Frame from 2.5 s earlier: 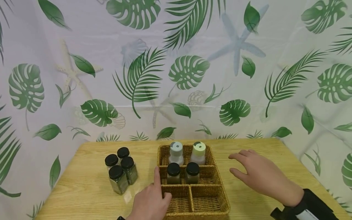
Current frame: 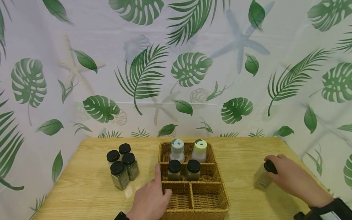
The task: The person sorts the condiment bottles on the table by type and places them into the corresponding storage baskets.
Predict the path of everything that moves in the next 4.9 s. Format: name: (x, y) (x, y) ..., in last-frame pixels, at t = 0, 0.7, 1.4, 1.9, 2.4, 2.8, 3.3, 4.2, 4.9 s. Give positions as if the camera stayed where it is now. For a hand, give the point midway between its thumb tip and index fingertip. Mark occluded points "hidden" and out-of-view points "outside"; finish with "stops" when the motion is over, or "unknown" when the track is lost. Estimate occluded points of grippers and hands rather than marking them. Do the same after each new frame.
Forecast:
black-lidded jar of brown spice: (265, 175) (245, 164) (226, 160) (215, 162) (211, 168) stops
right hand: (263, 163) (244, 153) (227, 150) (218, 153) (212, 160) (210, 161) (210, 163) (218, 150) (214, 148)

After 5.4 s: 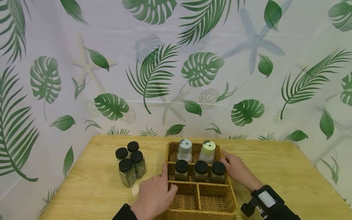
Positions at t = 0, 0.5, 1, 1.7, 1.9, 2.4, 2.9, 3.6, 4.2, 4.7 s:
black-lidded jar of green herbs: (139, 164) (140, 164) (142, 163) (147, 160) (153, 159) (181, 167) (214, 177) (228, 195) (229, 204) (229, 195)
left hand: (177, 166) (158, 155) (149, 152) (153, 149) (160, 147) (187, 153) (219, 170) (231, 186) stops

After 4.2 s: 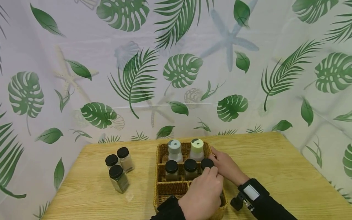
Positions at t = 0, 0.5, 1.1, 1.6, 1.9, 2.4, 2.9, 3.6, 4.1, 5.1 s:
black-lidded jar of green herbs: (220, 199) (219, 190) (214, 192) stops
black-lidded jar of green herbs: (119, 179) (119, 179) (119, 179) (119, 179) (119, 179) (121, 179) (121, 179) (130, 170) (145, 169) (193, 177)
left hand: (221, 183) (219, 180) (178, 162) (144, 158) (135, 161) (131, 164) (131, 165) (139, 157) (153, 154) (200, 165)

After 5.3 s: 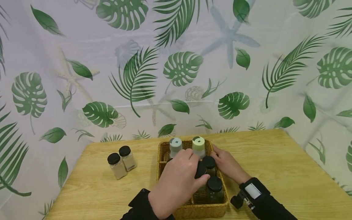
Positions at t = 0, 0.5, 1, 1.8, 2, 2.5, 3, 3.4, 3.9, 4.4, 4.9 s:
black-lidded jar of green herbs: (200, 175) (204, 184) (203, 188) (203, 190) (202, 190) stops
left hand: (207, 164) (210, 171) (210, 176) (207, 178) (207, 178) (203, 169) (179, 156) (156, 149) (141, 146) (136, 148) (137, 147)

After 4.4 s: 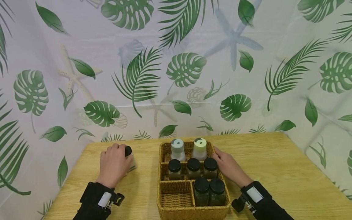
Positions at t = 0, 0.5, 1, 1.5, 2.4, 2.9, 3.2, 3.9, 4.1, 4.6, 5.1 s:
black-lidded jar of white seasoning: (130, 158) (130, 158) (130, 158) (133, 158) (143, 157) (156, 165) (167, 172) (183, 186) (185, 189) (186, 191) (186, 192)
left hand: (137, 148) (138, 148) (138, 147) (141, 147) (151, 145) (164, 150) (174, 158) (190, 173) (192, 175) (192, 179) (193, 180)

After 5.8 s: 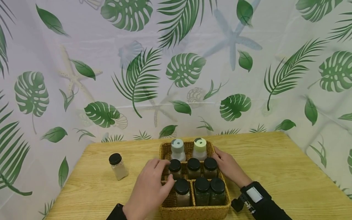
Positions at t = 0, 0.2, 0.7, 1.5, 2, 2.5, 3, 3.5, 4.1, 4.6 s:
black-lidded jar of white seasoning: (118, 166) (118, 166) (118, 166) (118, 166) (119, 163) (121, 163) (124, 163) (127, 160) (139, 166) (154, 174)
left hand: (177, 164) (166, 157) (143, 151) (134, 153) (131, 152) (132, 153) (135, 151) (141, 149) (153, 151) (166, 158)

